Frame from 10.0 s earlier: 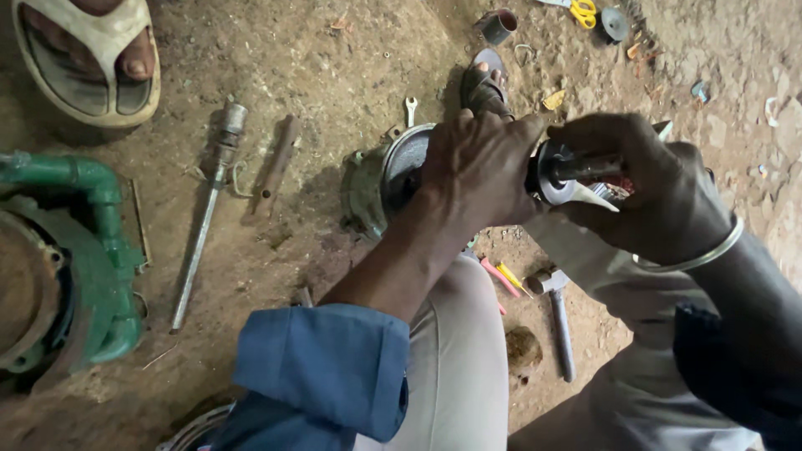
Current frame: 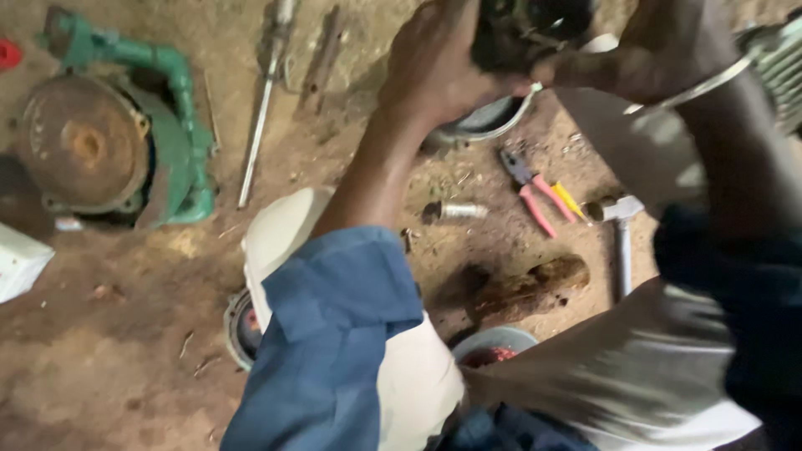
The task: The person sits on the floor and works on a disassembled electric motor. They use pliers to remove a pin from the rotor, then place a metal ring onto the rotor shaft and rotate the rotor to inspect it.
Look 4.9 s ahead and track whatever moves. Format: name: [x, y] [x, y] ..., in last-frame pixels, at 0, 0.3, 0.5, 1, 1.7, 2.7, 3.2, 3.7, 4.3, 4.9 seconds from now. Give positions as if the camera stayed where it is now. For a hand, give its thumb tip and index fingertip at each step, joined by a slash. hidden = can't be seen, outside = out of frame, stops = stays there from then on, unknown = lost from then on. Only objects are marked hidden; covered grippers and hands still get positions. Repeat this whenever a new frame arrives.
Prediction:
dark motor rotor with shaft: [526, 31] [531, 18] [504, 7] [499, 24] [502, 18] [516, 6] [516, 20] [558, 35] [559, 71] [558, 55]
left hand: [528, 93]/outside outside outside outside outside outside outside [582, 5]/outside [585, 42]/outside [578, 32]/outside

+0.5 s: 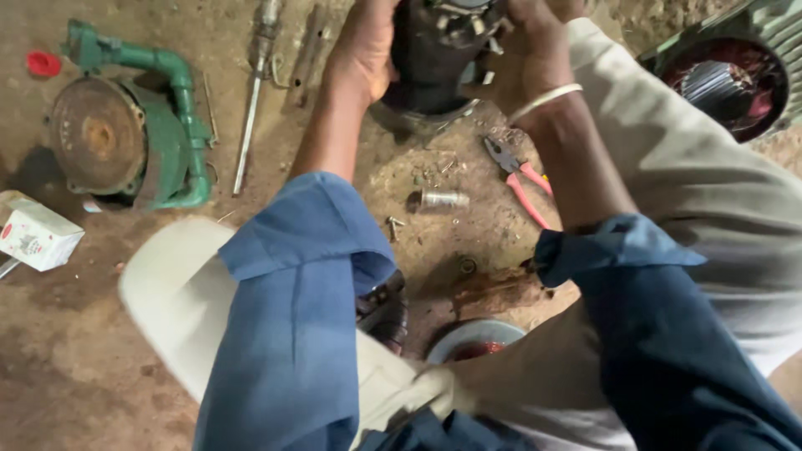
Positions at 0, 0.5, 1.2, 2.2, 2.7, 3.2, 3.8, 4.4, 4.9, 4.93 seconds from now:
dark motor rotor with shaft: [441, 38] [435, 51] [435, 46] [442, 35] [444, 47] [457, 53] [462, 81] [464, 69] [455, 79] [455, 79]
left hand: outside outside outside outside outside [468, 28]/outside [475, 56]/[436, 2] [471, 49]/outside [428, 69]/outside [430, 69]/outside
right hand: outside [498, 1]/[476, 4] outside outside outside [640, 165]/[631, 139] [585, 182]/[587, 162] [571, 187]/[573, 164] stops

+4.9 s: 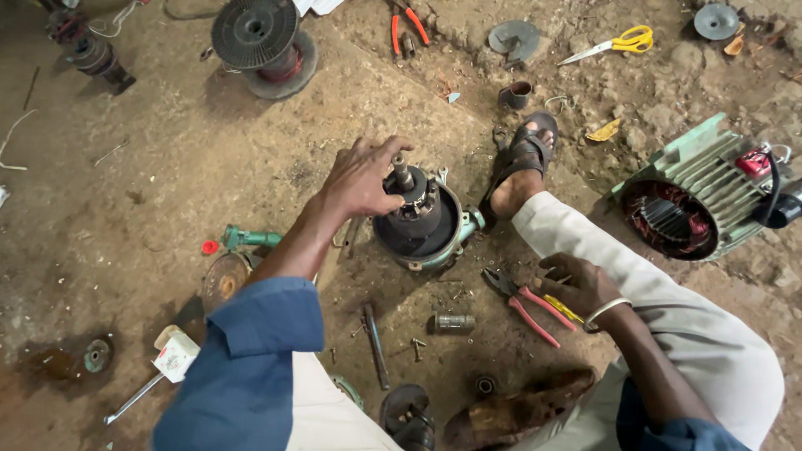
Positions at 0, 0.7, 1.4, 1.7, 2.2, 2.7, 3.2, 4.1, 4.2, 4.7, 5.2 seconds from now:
left hand: [396, 201]/[408, 142] [412, 203]/[415, 137] [380, 176]/[388, 174] [391, 176]/[396, 173] [387, 171]/[396, 167] [389, 171]/[396, 166] [390, 170]/[397, 168] [387, 164]/[396, 167] [391, 165]/[396, 168] [386, 167]/[397, 168] [380, 171]/[393, 173]
right hand: [544, 284]/[546, 263] [537, 284]/[543, 262] [446, 176]/[445, 172] [439, 179]/[439, 174] [442, 177]/[444, 170] [440, 172]/[446, 167] [441, 172]/[447, 165] [448, 172]/[450, 166] [444, 173]/[448, 166] [448, 174]/[445, 166] [449, 181]/[444, 172]

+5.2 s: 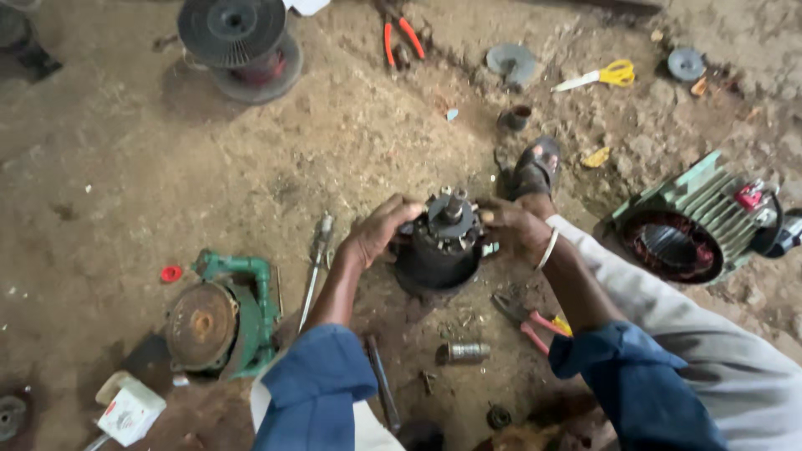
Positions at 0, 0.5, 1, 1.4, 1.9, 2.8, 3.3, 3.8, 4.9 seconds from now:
dark motor rotor with shaft: [445, 237] [445, 237] [446, 239] [446, 232] [447, 232] [448, 234] [448, 232] [448, 230] [462, 208]
left hand: [415, 209]/[419, 208] [413, 208]/[419, 207] [413, 210]/[417, 206] [425, 210]/[419, 205] [423, 209]/[421, 206] [423, 213]/[421, 209] [427, 209]/[419, 208] [428, 209]/[421, 208] [479, 237]/[427, 207]
right hand: [485, 217]/[467, 203] [485, 215]/[471, 201] [489, 217]/[475, 199] [480, 215]/[471, 200] [479, 214]/[471, 199] [478, 217]/[470, 199] [477, 217]/[472, 199] [478, 213]/[471, 197] [476, 215]/[487, 148]

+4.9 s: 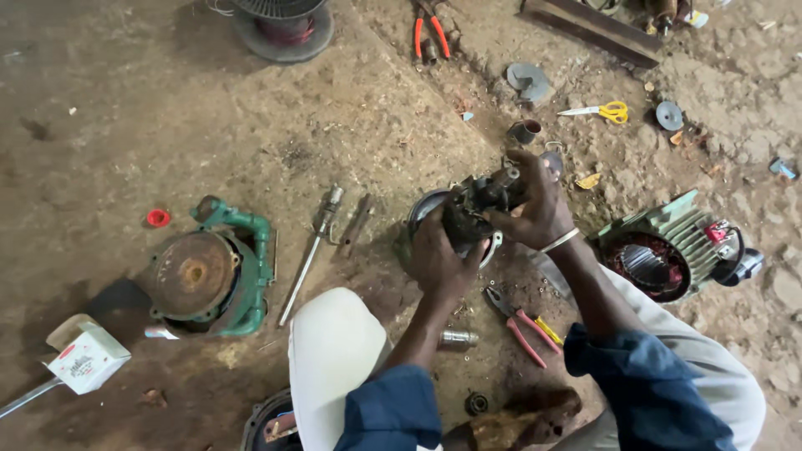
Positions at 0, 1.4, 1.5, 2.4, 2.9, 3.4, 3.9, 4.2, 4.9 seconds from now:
right hand: [491, 217]/[511, 154] [499, 210]/[516, 143] [501, 211]/[517, 142] [503, 210]/[516, 137] [501, 206]/[513, 133] [499, 209]/[514, 129] [500, 206]/[507, 134] [502, 209]/[509, 137] [501, 209]/[513, 139]

